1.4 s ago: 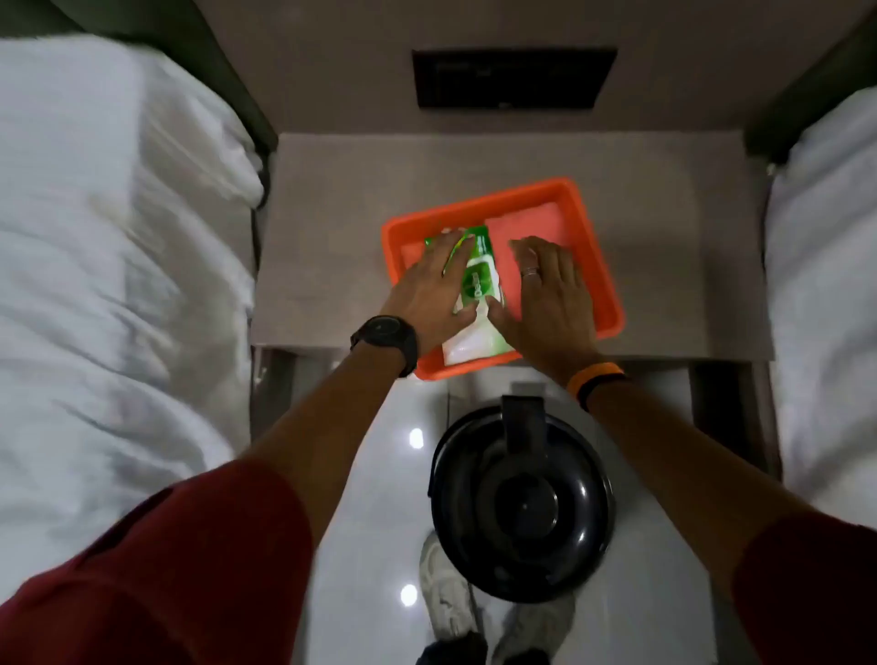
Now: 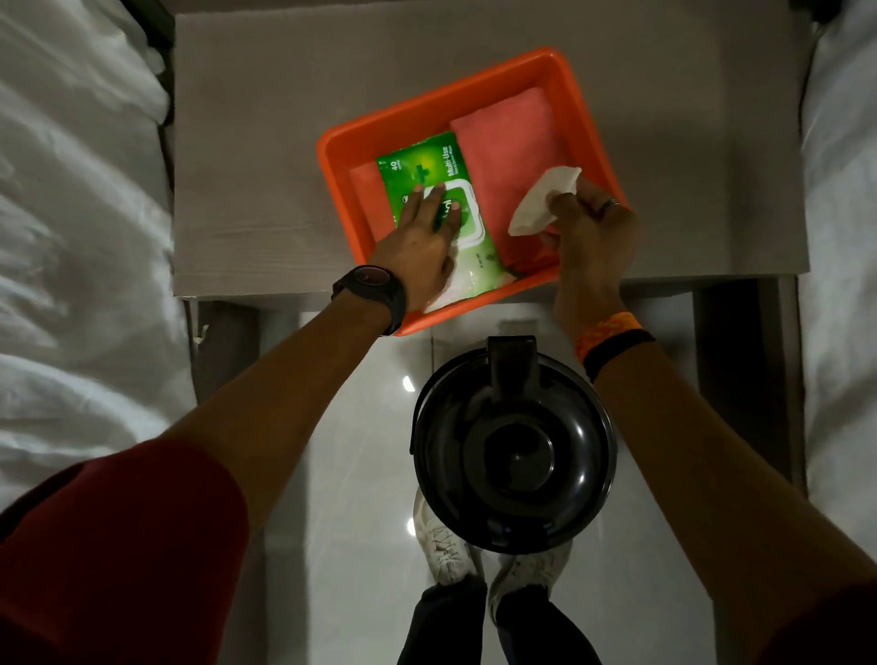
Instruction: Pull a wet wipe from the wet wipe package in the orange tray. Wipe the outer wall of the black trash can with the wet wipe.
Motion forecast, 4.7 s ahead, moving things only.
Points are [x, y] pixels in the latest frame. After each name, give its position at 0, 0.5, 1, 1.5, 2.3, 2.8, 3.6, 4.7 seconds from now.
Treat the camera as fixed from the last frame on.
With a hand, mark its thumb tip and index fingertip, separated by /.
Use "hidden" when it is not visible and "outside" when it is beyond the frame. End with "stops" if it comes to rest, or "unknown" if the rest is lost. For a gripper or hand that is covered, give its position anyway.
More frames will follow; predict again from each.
white wet wipe: [543, 200] [580, 258] [635, 412] [617, 456] [602, 418] [551, 428] [609, 438] [625, 389]
black pedal trash can: [514, 450] [514, 450] [514, 450] [514, 450] [514, 472] [539, 460] [538, 464] [538, 432]
left hand: [442, 251]/[451, 198] [535, 271]/[542, 240] [620, 435]/[612, 415] [615, 431]/[609, 419] [593, 476]/[589, 459] [535, 510]/[542, 492] [551, 475]/[554, 459] [594, 422]/[590, 413]
right hand: [552, 205]/[561, 189] [596, 276]/[595, 260] [644, 415]/[634, 402] [638, 446]/[645, 418] [612, 435]/[595, 415] [560, 477]/[541, 438] [596, 471]/[590, 431] [632, 400]/[623, 379]

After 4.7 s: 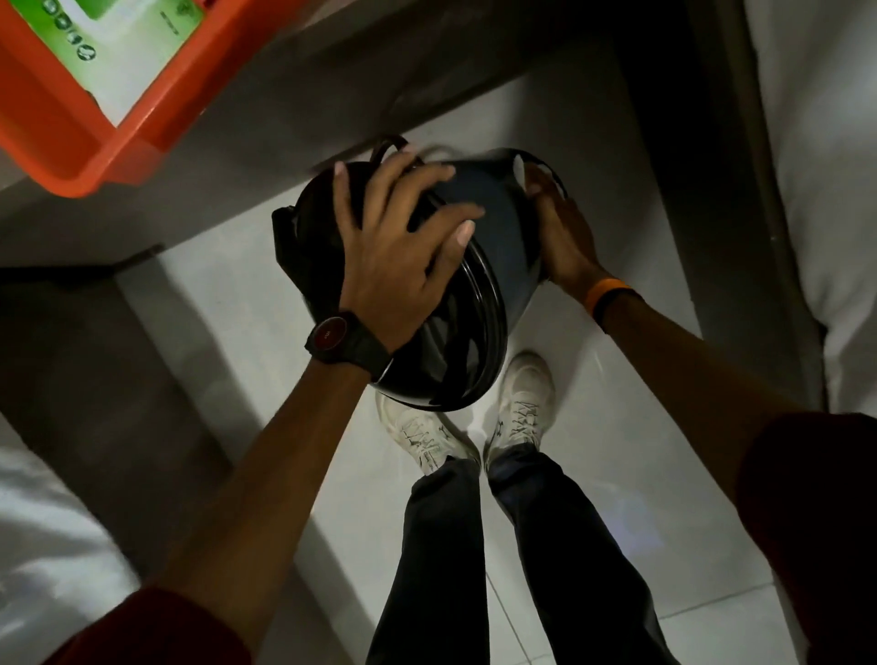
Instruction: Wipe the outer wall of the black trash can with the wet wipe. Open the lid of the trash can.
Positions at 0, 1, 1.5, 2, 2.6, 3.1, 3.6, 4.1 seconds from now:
white wet wipe: [522, 174] [483, 244] [516, 242] [488, 277] [501, 245] [532, 313] [543, 362] [551, 399]
black pedal trash can: [425, 274] [425, 345] [430, 354] [419, 318] [415, 311] [422, 298] [411, 328] [399, 337]
left hand: [459, 222]/[460, 214] [398, 222]/[375, 276] [398, 263]/[400, 275] [369, 183]/[367, 214] [363, 175]/[360, 205] [396, 151]/[391, 182] [550, 331]/[524, 316] [553, 363]/[548, 324]
right hand: [531, 184]/[520, 164] [494, 256]/[470, 235] [521, 259]/[518, 236] [496, 339]/[483, 287] [511, 248]/[505, 217] [527, 360]/[520, 315] [494, 390]/[484, 385] [549, 404]/[552, 390]

